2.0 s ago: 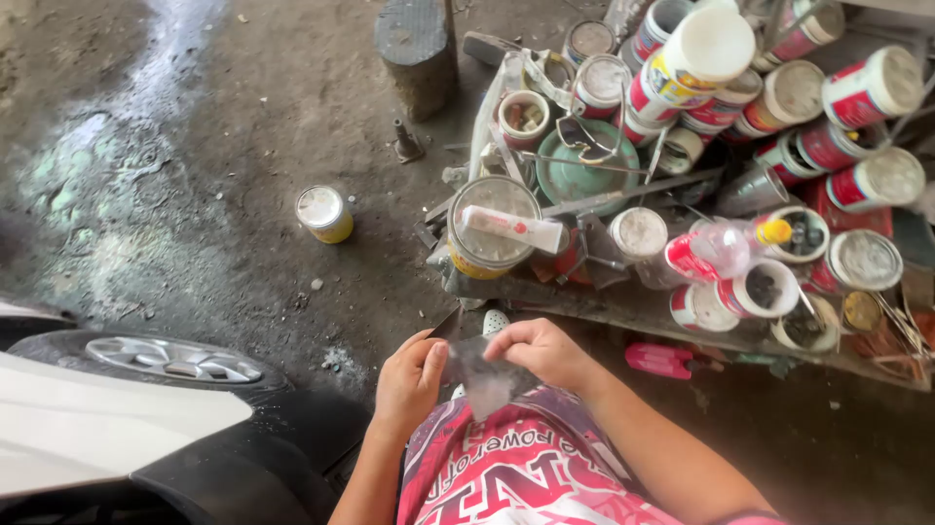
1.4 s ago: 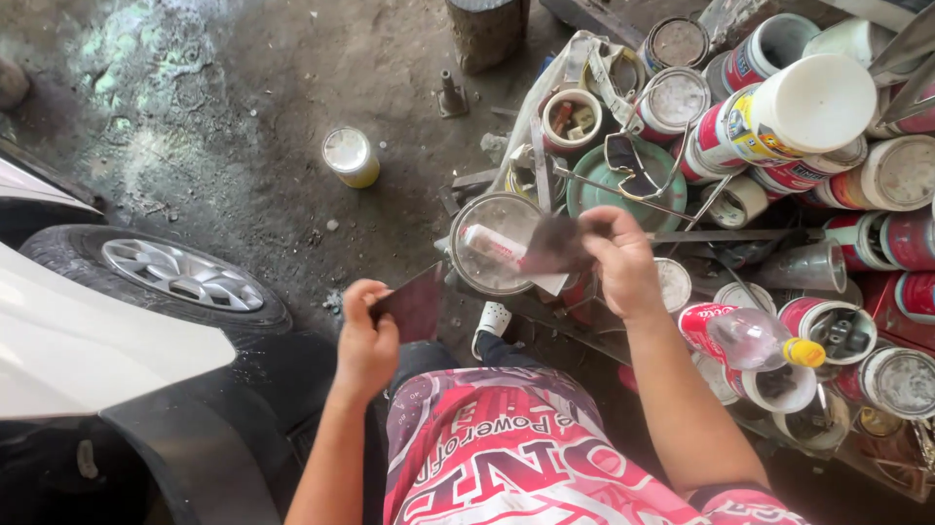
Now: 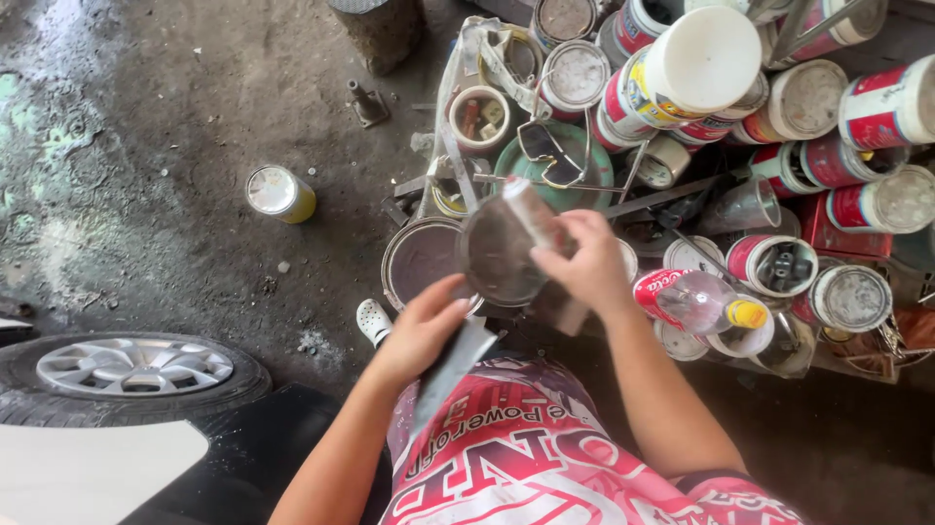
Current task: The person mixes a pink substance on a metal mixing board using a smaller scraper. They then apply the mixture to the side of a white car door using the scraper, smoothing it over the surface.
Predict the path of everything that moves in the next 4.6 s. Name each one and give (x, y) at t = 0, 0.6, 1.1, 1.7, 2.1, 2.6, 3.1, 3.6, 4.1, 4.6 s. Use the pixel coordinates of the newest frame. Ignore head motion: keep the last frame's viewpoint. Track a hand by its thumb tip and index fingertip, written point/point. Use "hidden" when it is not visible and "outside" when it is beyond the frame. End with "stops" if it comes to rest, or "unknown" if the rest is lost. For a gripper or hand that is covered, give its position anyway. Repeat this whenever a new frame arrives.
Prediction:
large metal mixing board: (451, 372) (549, 316) (410, 434) (436, 378) (440, 364) (314, 351) (303, 304) (391, 262) (379, 295) (357, 295)
small metal scraper: (561, 303) (599, 291) (554, 377) (501, 350) (465, 332) (420, 310) (413, 294) (413, 325) (417, 296) (417, 296)
white hardener tube: (535, 217) (577, 215) (571, 250) stops
round metal can lid: (507, 251) (557, 239) (555, 265) stops
left hand: (464, 304)/(456, 274) (553, 268)/(544, 258) (434, 380)/(446, 392) (427, 334)/(448, 341) (424, 332)/(445, 343) (277, 360)/(284, 330) (257, 323)/(279, 291) (356, 259)/(379, 237) (330, 290)/(348, 263) (312, 289)/(328, 261)
right hand: (536, 255)/(554, 223) (575, 239)/(596, 210) (561, 338)/(551, 327) (437, 285)/(435, 281) (455, 294)/(456, 289) (436, 312)/(420, 296) (451, 307)/(435, 282) (456, 340)/(431, 345) (446, 315)/(418, 318) (444, 312)/(409, 306)

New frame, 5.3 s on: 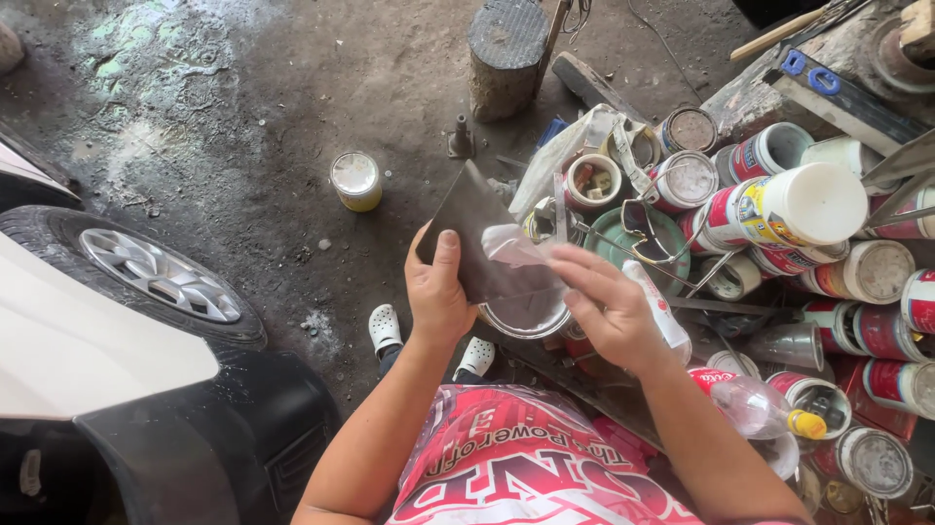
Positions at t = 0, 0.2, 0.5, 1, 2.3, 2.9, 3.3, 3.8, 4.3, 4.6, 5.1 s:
large metal mixing board: (479, 238) (520, 244) (518, 254) (477, 240) (497, 284) (476, 274) (493, 297) (493, 298) (497, 295) stops
small metal scraper: (542, 258) (579, 234) (538, 269) (549, 286) (523, 220) (486, 213) (505, 236) (509, 237) (515, 236) stops
white hardener tube: (656, 305) (656, 305) (656, 305) (656, 305) (643, 284) (605, 310) (569, 276) (559, 280) (567, 277) (566, 283) (559, 286)
left hand: (449, 235)/(457, 216) (498, 259)/(495, 235) (500, 263)/(505, 244) (442, 226)/(455, 213) (469, 262)/(482, 256) (447, 254)/(459, 248) (474, 274)/(486, 269) (476, 276)/(487, 274) (481, 274)/(491, 273) (488, 276)/(498, 274) (489, 277)/(499, 274)
right hand: (578, 294)/(560, 262) (575, 285)/(576, 245) (538, 315)/(523, 290) (569, 313)/(550, 283) (626, 301)/(648, 277) (612, 290)/(588, 270) (560, 291)/(552, 264) (555, 289)/(553, 261) (559, 289)/(556, 261) (559, 285)/(555, 273) (565, 290)/(557, 276)

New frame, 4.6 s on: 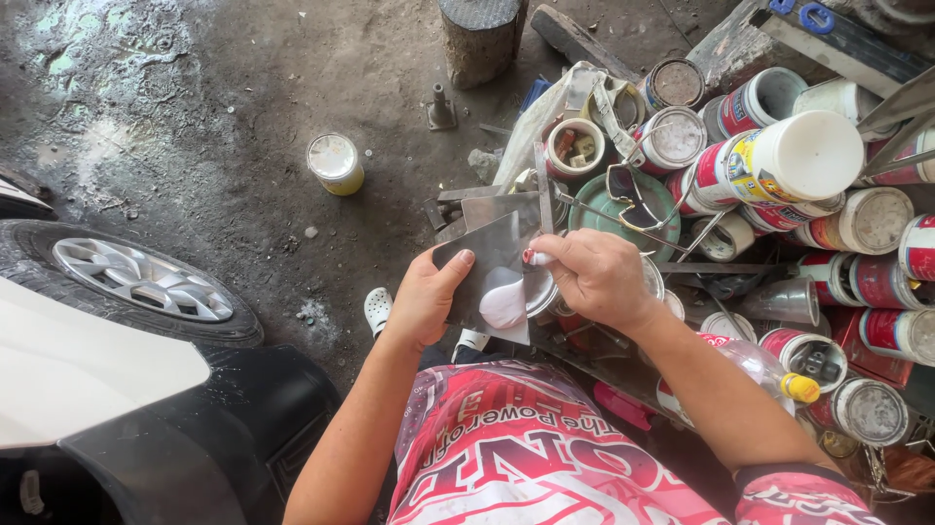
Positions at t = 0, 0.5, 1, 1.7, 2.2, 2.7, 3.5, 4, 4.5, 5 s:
large metal mixing board: (486, 277) (487, 276) (488, 276) (491, 274) (461, 258) (429, 252) (393, 330) (408, 413) (270, 483) outside
small metal scraper: (500, 211) (500, 211) (502, 210) (504, 205) (463, 199) (428, 192) (389, 265) (428, 334) (364, 440) outside
white hardener tube: (544, 258) (540, 261) (539, 262) (538, 259) (606, 293) (587, 314) (496, 285) (512, 442) stops
round metal can lid: (646, 279) (646, 279) (646, 279) (646, 279) (646, 279) (606, 260) (513, 301) (525, 352) stops
left hand: (468, 254)/(480, 250) (469, 254)/(481, 250) (474, 254)/(484, 251) (473, 251)/(483, 243) (438, 247)/(441, 233) (406, 243)/(418, 232) (358, 323)/(371, 308) (369, 405)/(392, 375) (224, 512)/(236, 461) outside
right hand: (541, 258)/(537, 246) (549, 263)/(539, 248) (550, 265)/(536, 253) (550, 269)/(542, 255) (598, 313)/(610, 274) (577, 315)/(587, 297) (491, 306)/(498, 260) (450, 324)/(423, 302) (390, 469)/(359, 407) outside

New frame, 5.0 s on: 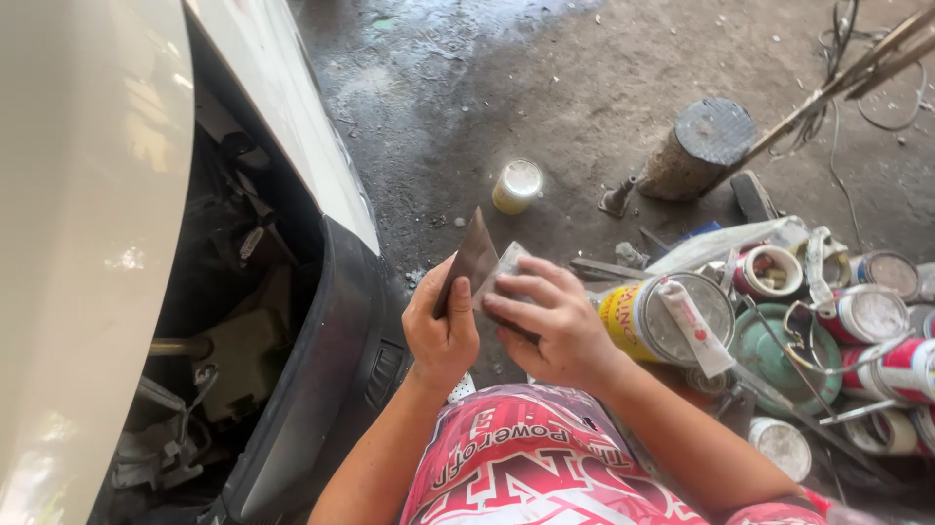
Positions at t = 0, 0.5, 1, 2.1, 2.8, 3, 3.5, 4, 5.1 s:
large metal mixing board: (470, 265) (487, 277) (486, 267) (482, 269) (490, 251) (485, 262) (482, 247) (490, 250) (479, 255)
small metal scraper: (507, 284) (547, 278) (568, 257) (569, 265) (560, 271) (571, 259) (545, 257) (541, 262) (543, 283)
left hand: (461, 278)/(460, 256) (463, 269)/(469, 254) (471, 266)/(474, 255) (454, 262)/(458, 243) (474, 258)/(466, 241) (458, 254)/(461, 237) (471, 252)/(466, 236) (481, 253)/(476, 238) (464, 255)/(459, 236)
right hand: (503, 332)/(489, 302) (559, 323)/(539, 294) (569, 313)/(548, 283) (574, 301)/(554, 274) (569, 318)/(554, 286) (579, 296)/(561, 265) (549, 312)/(531, 282) (552, 317)/(531, 284) (555, 336)/(540, 307)

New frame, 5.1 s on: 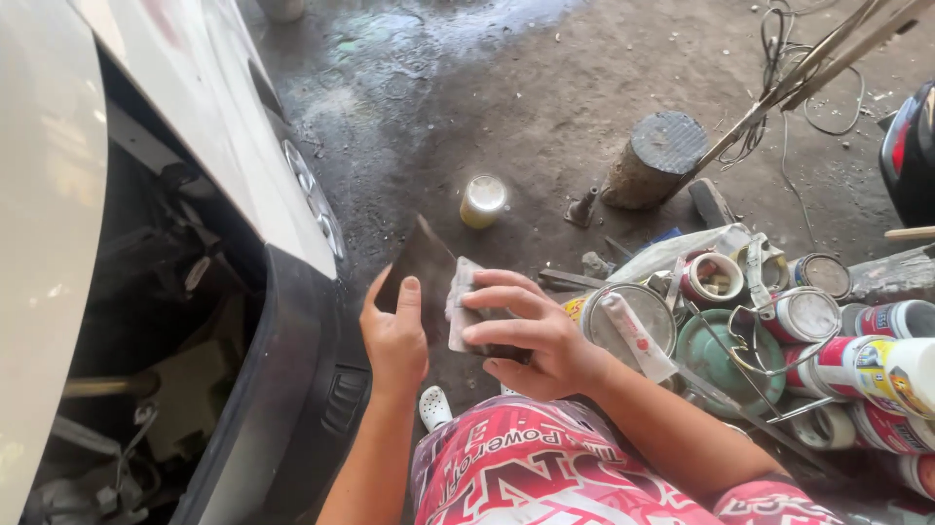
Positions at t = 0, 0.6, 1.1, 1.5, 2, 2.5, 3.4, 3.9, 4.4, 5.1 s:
large metal mixing board: (422, 280) (421, 271) (459, 265) (474, 263) (497, 267) (494, 265) (495, 258) (508, 254) (495, 270) (503, 273)
small metal scraper: (476, 311) (490, 309) (555, 258) (534, 276) (534, 271) (553, 295) (559, 271) (553, 276) (592, 274) (559, 300)
left hand: (406, 281)/(403, 261) (410, 281)/(396, 264) (434, 250)/(438, 235) (452, 257)/(448, 240) (493, 282)/(489, 261) (483, 260)/(484, 244) (484, 261)/(482, 243) (500, 261)/(498, 244) (475, 258)/(480, 244) (491, 260)/(494, 248)
right hand: (490, 363)/(470, 336) (494, 356)/(479, 326) (547, 300)/(545, 259) (547, 327)/(533, 288) (529, 319)/(523, 284) (559, 347)/(548, 317) (547, 323)/(545, 284) (548, 327)/(545, 290) (585, 311)/(578, 280) (552, 354)/(548, 318)

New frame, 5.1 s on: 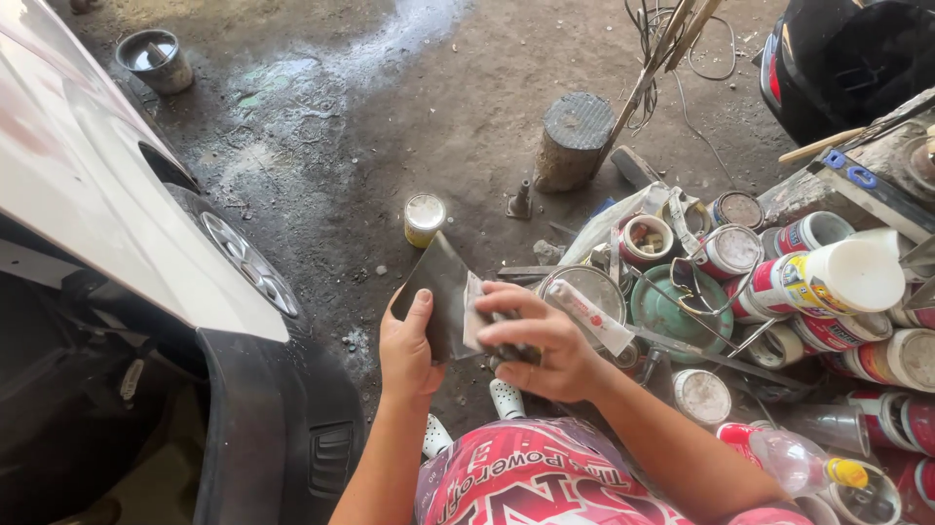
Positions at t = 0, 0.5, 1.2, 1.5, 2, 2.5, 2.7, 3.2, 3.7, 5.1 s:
large metal mixing board: (441, 299) (426, 289) (436, 278) (441, 281) (455, 276) (448, 291) (426, 293) (428, 269) (435, 277) (437, 293)
small metal scraper: (492, 318) (481, 320) (483, 288) (494, 283) (491, 285) (495, 307) (510, 293) (479, 284) (478, 289) (509, 303)
left hand: (424, 291)/(426, 277) (418, 298)/(413, 279) (419, 287)/(409, 267) (421, 278)/(417, 260) (455, 293)/(452, 271) (434, 286)/(434, 270) (401, 286)/(405, 269) (421, 280)/(417, 262) (427, 288)/(422, 269) (407, 287)/(410, 272)
right hand: (500, 374)/(484, 340) (482, 366)/(467, 346) (482, 344)/(474, 312) (512, 336)/(495, 303) (495, 335)/(480, 301) (508, 362)/(489, 326) (517, 339)/(499, 307) (482, 339)/(470, 302) (487, 347)/(471, 307) (517, 343)/(498, 305)

